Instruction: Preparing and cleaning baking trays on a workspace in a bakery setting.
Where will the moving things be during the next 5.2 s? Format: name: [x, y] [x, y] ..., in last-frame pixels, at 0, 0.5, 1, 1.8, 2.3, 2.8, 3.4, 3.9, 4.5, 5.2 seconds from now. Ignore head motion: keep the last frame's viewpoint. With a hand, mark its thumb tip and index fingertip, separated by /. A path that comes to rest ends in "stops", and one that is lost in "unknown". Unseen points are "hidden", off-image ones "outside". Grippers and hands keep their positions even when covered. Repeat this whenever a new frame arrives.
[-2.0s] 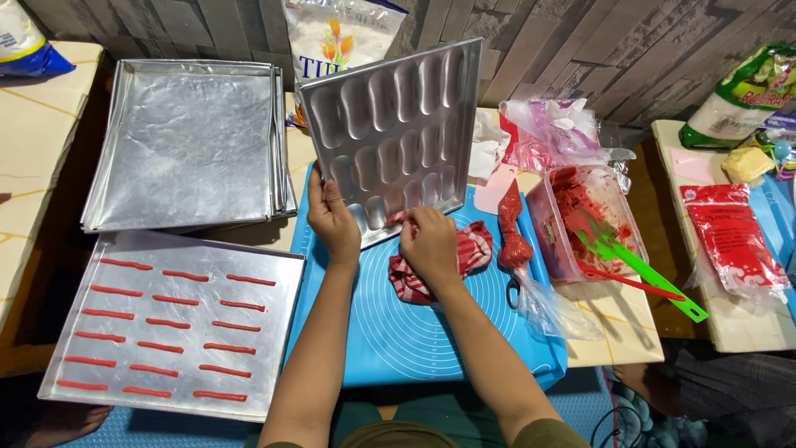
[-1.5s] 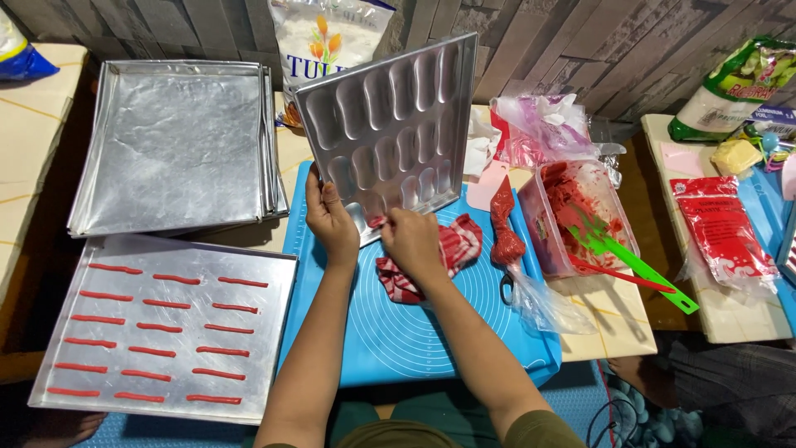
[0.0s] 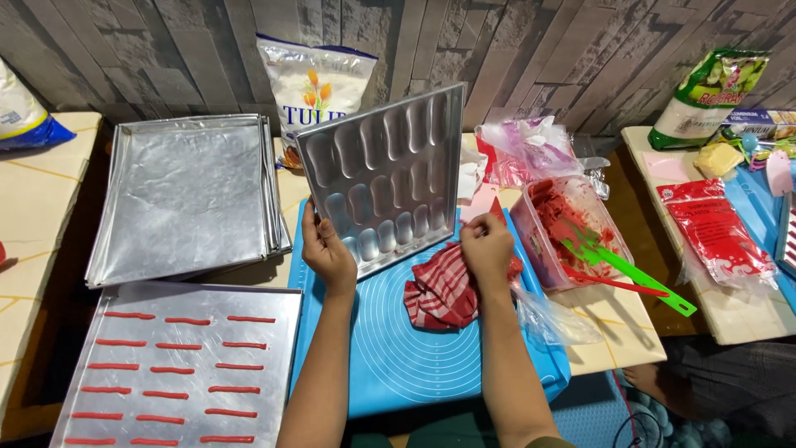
metal baking tray with oval molds: [386, 182] [404, 181] [395, 176] [389, 170] [387, 168] [385, 168] [380, 254] [392, 237] [452, 144] [348, 123]
red and white striped cloth: [448, 286] [437, 286] [433, 292] [419, 306] [410, 311] [410, 310] [393, 336] stops
left hand: [320, 222]/[308, 203] [340, 225]/[330, 208] [340, 224]/[336, 204] [345, 220]/[344, 203] [344, 217]/[345, 205] [346, 216]/[347, 208] [321, 223]/[313, 209] [277, 218]/[264, 218] [316, 210]/[316, 191] [303, 214]/[304, 196]
right hand: [470, 231]/[469, 228] [450, 229]/[447, 224] [432, 234]/[426, 230] [392, 251]/[391, 248] [377, 261]/[375, 259] [376, 267]/[376, 265] [462, 224]/[478, 230] [490, 270]/[466, 261] [494, 233]/[497, 230] [416, 267]/[416, 258]

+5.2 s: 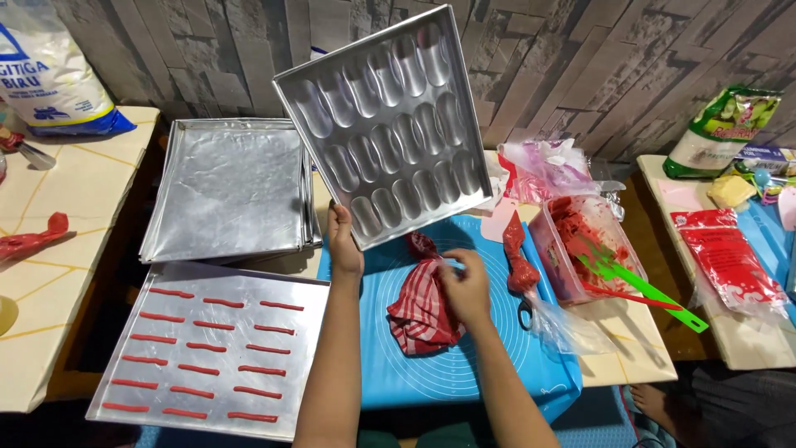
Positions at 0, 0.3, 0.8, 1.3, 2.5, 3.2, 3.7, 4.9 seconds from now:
metal baking tray with oval molds: [386, 129] [398, 133] [399, 128] [419, 129] [415, 138] [420, 133] [411, 138] [443, 153]
red and white striped cloth: [425, 304] [432, 306] [434, 296] [446, 289] [451, 295] [458, 288] [456, 277] [446, 287]
left hand: [337, 209]/[338, 194] [343, 207]/[341, 190] [355, 209]/[350, 190] [374, 207]/[366, 188] [368, 218]/[362, 202] [377, 212]/[368, 194] [362, 211]/[355, 192] [373, 218]/[368, 200]
right hand: [441, 265]/[442, 256] [422, 265]/[427, 247] [402, 235]/[394, 227] [401, 228]/[402, 228] [411, 242]/[400, 236] [397, 241]/[392, 238] [449, 219]/[443, 213] [453, 223]/[450, 219]

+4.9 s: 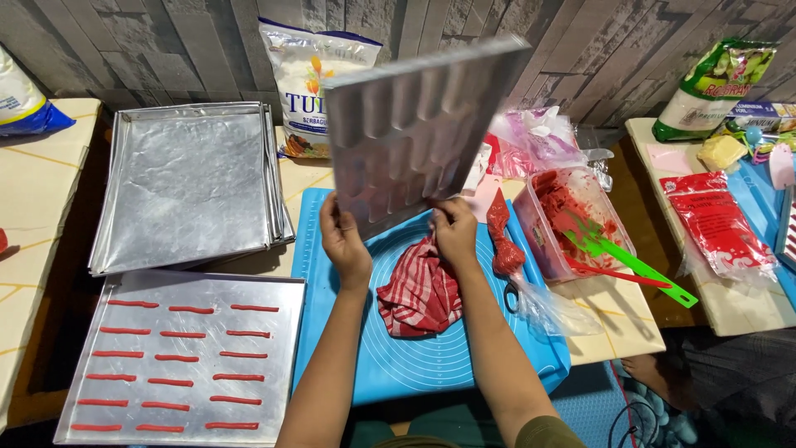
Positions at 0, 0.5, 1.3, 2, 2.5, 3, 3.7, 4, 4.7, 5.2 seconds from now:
metal baking tray with oval molds: [413, 137] [363, 123] [381, 134] [379, 131] [385, 126] [400, 138] [390, 124] [401, 124] [413, 133] [392, 125]
left hand: [342, 214]/[335, 194] [319, 212]/[311, 194] [326, 210]/[318, 193] [332, 211]/[322, 196] [339, 211]/[329, 196] [348, 208]/[340, 194] [340, 204]/[335, 186] [351, 204]/[344, 185] [349, 206]/[342, 189] [344, 207]/[334, 191]
right hand: [432, 210]/[429, 206] [432, 203]/[427, 198] [402, 254]/[395, 257] [387, 252]/[382, 250] [393, 220]/[386, 208] [373, 245]/[361, 233] [383, 243]/[372, 240] [378, 232]/[369, 230] [400, 239]/[391, 242] [370, 240]/[364, 239]

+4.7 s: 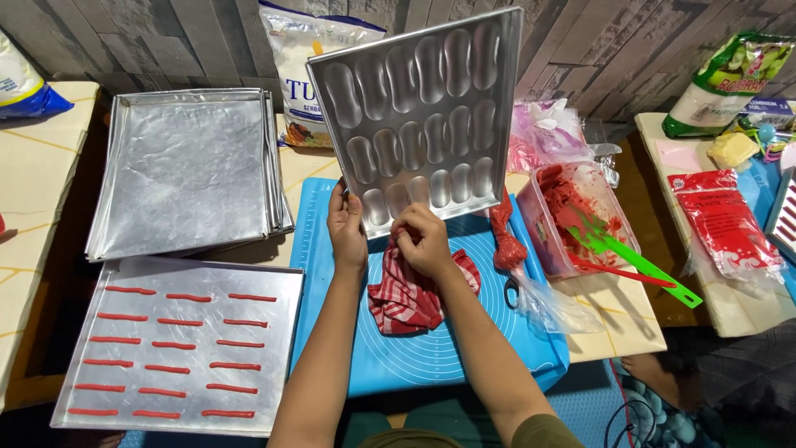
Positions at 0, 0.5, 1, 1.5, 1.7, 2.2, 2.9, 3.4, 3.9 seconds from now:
metal baking tray with oval molds: [417, 124] [395, 116] [379, 124] [376, 131] [372, 135] [380, 143] [402, 154] [398, 152] [387, 145]
red and white striped cloth: [415, 291] [416, 294] [413, 287] [432, 273] [431, 270] [422, 274] [383, 228] [410, 258] [401, 246]
left hand: [350, 199]/[344, 181] [346, 200]/[336, 182] [327, 200]/[320, 186] [323, 197]/[319, 184] [321, 198]/[317, 186] [326, 201]/[321, 188] [337, 202]/[331, 186] [326, 199]/[324, 182] [305, 217]/[324, 192]
right hand: [401, 233]/[392, 235] [371, 233]/[365, 232] [451, 222]/[438, 226] [521, 204]/[518, 203] [504, 199]/[515, 184] [470, 170]/[467, 167] [357, 144]/[343, 105] [373, 236]/[349, 227] [339, 196]/[321, 199]

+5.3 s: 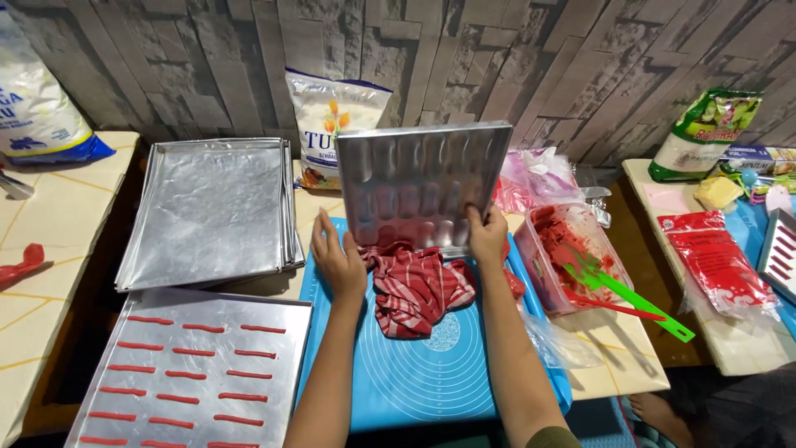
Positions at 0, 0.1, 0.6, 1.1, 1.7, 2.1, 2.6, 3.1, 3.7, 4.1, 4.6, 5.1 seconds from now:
metal baking tray with oval molds: [420, 190] [435, 185] [464, 178] [478, 173] [448, 192] [417, 228] [458, 179] [545, 154] [513, 170] [533, 166] [552, 194] [498, 172]
red and white striped cloth: [417, 289] [417, 289] [387, 242] [409, 179] [341, 224] [313, 234] [337, 227] [386, 256] [273, 211] [276, 226] stops
left hand: [347, 232]/[325, 211] [381, 245]/[344, 219] [367, 272]/[351, 244] [399, 189]/[382, 176] [338, 241]/[315, 229] [319, 244]/[285, 251] [344, 239]/[317, 234] [364, 250]/[364, 259] [280, 231]/[238, 203] [449, 269]/[434, 240] [402, 240]/[402, 230] [368, 233]/[360, 219]
right hand: [472, 209]/[474, 205] [488, 204]/[489, 201] [506, 208]/[508, 200] [521, 215]/[522, 209] [515, 218]/[512, 227] [508, 244]/[495, 236] [520, 228]/[510, 223] [576, 212]/[601, 199] [547, 194]/[594, 196] [592, 194]/[625, 194] [598, 212]/[648, 218] [516, 187]/[522, 184]

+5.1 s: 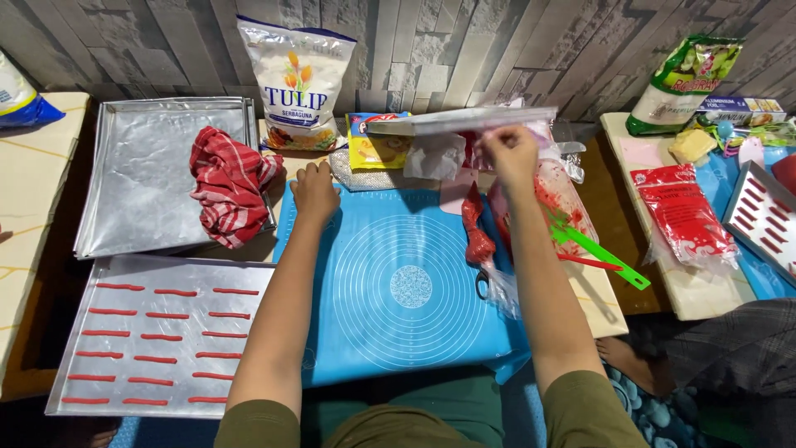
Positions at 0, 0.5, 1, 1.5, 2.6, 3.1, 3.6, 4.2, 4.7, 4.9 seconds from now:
metal baking tray with oval molds: [463, 122] [434, 134] [433, 136] [423, 137] [417, 131] [419, 130] [411, 155] [370, 267] [376, 270] [376, 268]
blue silicone baking mat: [410, 286] [411, 286] [404, 284] [402, 275] [402, 238] [411, 252] stops
left hand: [337, 190]/[328, 177] [331, 188]/[324, 182] [325, 183]/[317, 183] [317, 181]/[314, 177] [307, 154]/[311, 157] [393, 200]/[398, 190] [318, 187]/[344, 179] [303, 293]/[278, 263] [333, 305]/[316, 276] [346, 290]/[345, 262]
right hand: [481, 138]/[487, 135] [436, 198]/[443, 197] [436, 181]/[439, 181] [425, 185]/[435, 187] [409, 155]/[421, 165] [487, 112]/[463, 138] [466, 194]/[459, 202] [563, 290]/[556, 285] [577, 260]/[573, 254] [582, 271]/[567, 250]

